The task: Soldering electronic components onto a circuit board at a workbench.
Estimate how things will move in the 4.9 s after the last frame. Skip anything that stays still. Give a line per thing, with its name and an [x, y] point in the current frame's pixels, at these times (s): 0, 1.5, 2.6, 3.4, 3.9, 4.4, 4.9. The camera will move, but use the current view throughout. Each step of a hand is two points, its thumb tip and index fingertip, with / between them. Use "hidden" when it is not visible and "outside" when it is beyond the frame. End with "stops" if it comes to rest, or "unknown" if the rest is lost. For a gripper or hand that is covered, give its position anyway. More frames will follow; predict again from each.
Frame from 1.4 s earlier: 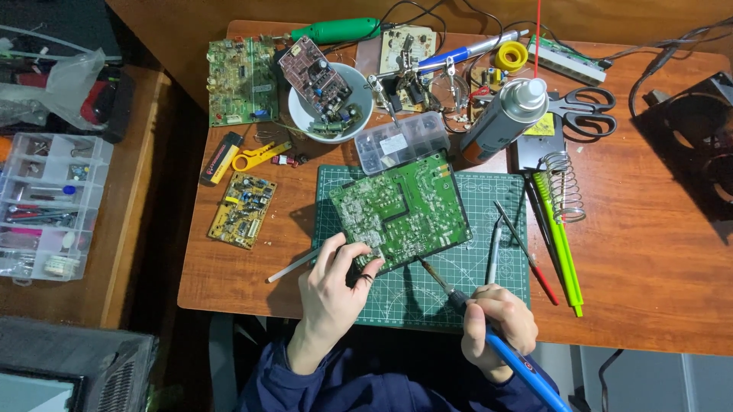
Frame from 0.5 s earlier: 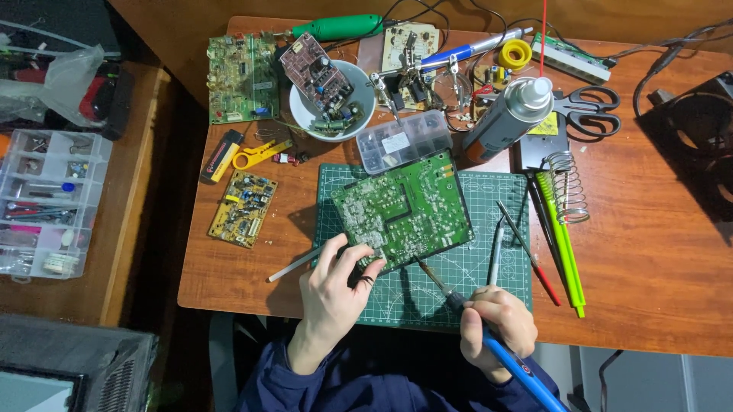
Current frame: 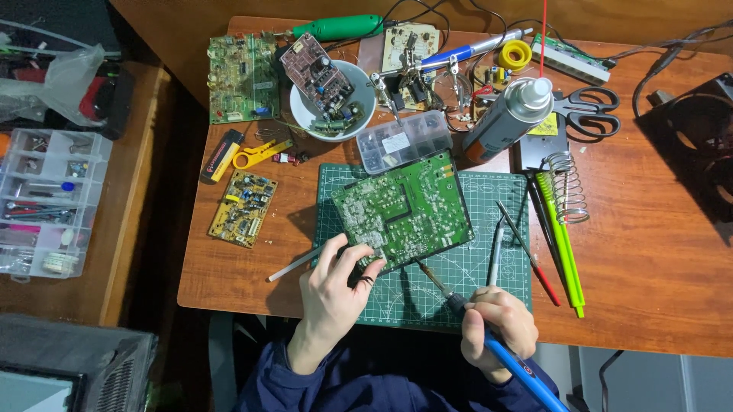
blue-handled soldering iron: [491, 341] [539, 342] [520, 350] [498, 342] [554, 343] [508, 337] [499, 332]
right hand: [473, 309]/[471, 315] [532, 309]/[523, 312] [503, 322]/[495, 324] [482, 312]/[479, 317] [549, 313]/[539, 322] [494, 305]/[491, 310] [483, 303]/[480, 309]

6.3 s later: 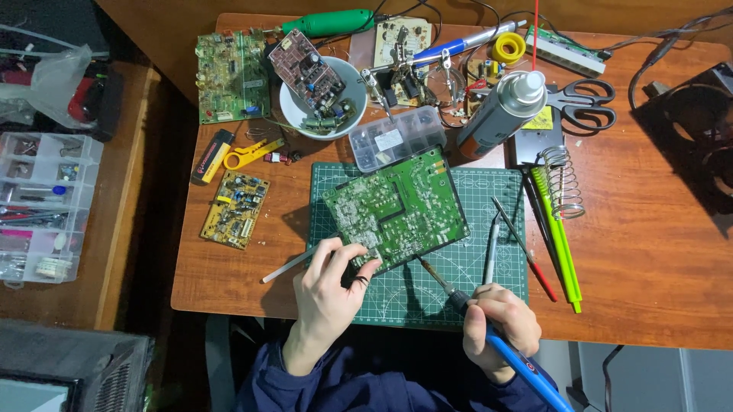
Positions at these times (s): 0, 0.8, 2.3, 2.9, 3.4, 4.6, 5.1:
blue-handled soldering iron: [493, 336] [500, 339] [532, 303] [515, 303] [511, 315] stops
right hand: [474, 306]/[473, 312] [494, 313]/[492, 315] [529, 288]/[515, 305] [487, 287]/[495, 282] [480, 287]/[489, 298] stops

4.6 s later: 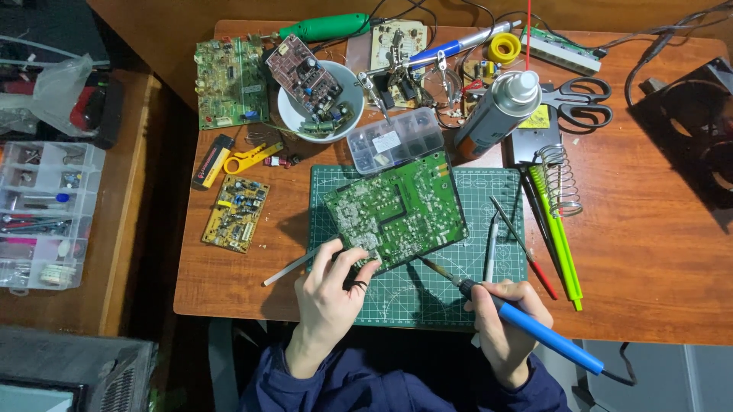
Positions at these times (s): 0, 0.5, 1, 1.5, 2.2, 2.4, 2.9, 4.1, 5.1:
blue-handled soldering iron: [508, 312] [509, 313] [521, 318] [543, 315] [540, 317] [538, 317] [536, 315] [558, 322] [571, 242]
left hand: [377, 261]/[364, 258] [377, 260]/[362, 257] [378, 261]/[362, 257] [377, 259]/[359, 250] [355, 275]/[351, 258] [334, 296]/[349, 281] [367, 303]/[368, 278] [428, 294]/[437, 269] [371, 308]/[366, 296]
right hand: [478, 286]/[485, 295] [479, 287]/[485, 296] [505, 294]/[505, 294] [539, 301]/[529, 294] [528, 295]/[522, 299] [527, 295]/[520, 298] [523, 295]/[519, 300] [547, 302]/[558, 292] [503, 269]/[507, 247]

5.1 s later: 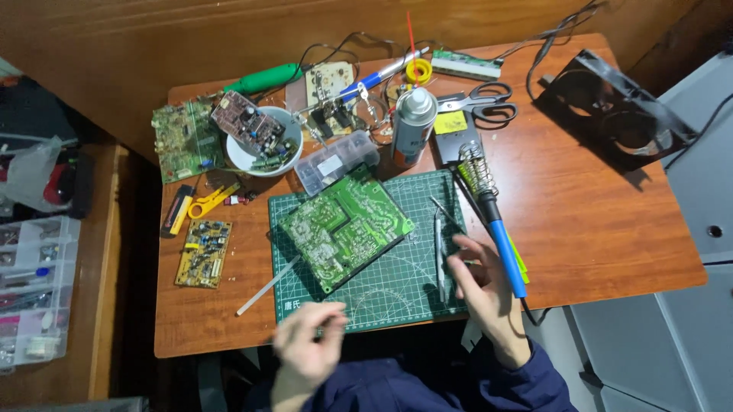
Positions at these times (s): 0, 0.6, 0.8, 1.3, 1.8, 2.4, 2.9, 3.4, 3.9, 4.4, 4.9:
translucent hot glue stick: [268, 286] [268, 286] [279, 277] [273, 295] [349, 303] [363, 294] [368, 291] [369, 289] hidden hidden hidden
silver craft knife: [439, 257] [439, 257] [427, 246] [436, 255] [418, 305] [417, 331] [410, 327] [410, 328] [411, 331] [410, 325] [409, 323]
left hand: [334, 314]/[329, 304] [300, 300]/[291, 298] [291, 283]/[278, 275] [299, 300]/[303, 296] [372, 298]/[366, 299] [370, 293]/[365, 297] [370, 293]/[366, 296] [371, 286]/[372, 290] stops
right hand: [450, 260]/[453, 240] [427, 258]/[437, 246] [429, 256]/[443, 255] [438, 257]/[443, 252] [413, 296]/[418, 302] [398, 311]/[404, 314] [394, 312]/[409, 319] [396, 310]/[408, 320] [397, 314]/[410, 323] [398, 306]/[412, 318] [394, 301]/[410, 316]

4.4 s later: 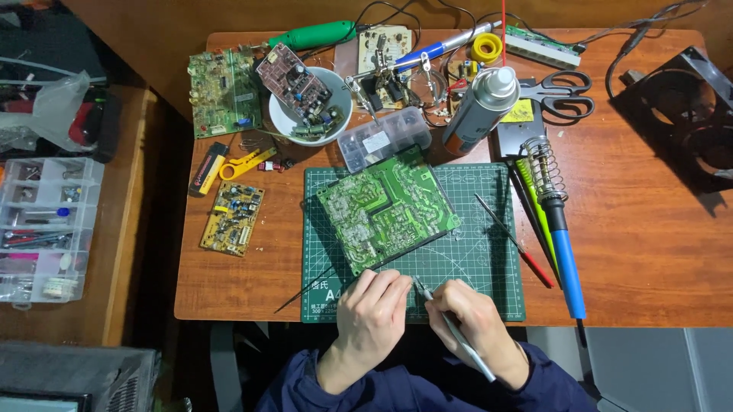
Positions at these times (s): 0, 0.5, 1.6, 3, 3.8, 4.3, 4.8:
silver craft knife: [452, 330] [450, 328] [444, 332] [478, 329] [487, 304] [490, 299] [490, 320]
right hand: [431, 302]/[448, 319] [427, 297]/[444, 315] [425, 298]/[441, 320] [451, 297]/[463, 309] [461, 281]/[477, 290] [466, 276]/[482, 288] [452, 289]/[462, 298]

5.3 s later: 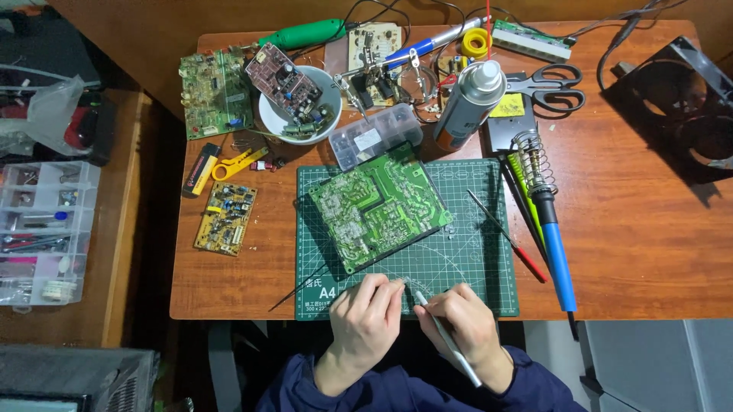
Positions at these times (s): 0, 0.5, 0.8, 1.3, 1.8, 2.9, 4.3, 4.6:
left hand: [401, 281]/[399, 288] [402, 281]/[399, 287] [402, 280]/[399, 284] [396, 277]/[395, 298] [397, 279]/[394, 304] [399, 279]/[395, 301] [403, 278]/[406, 283] [403, 277]/[404, 281]

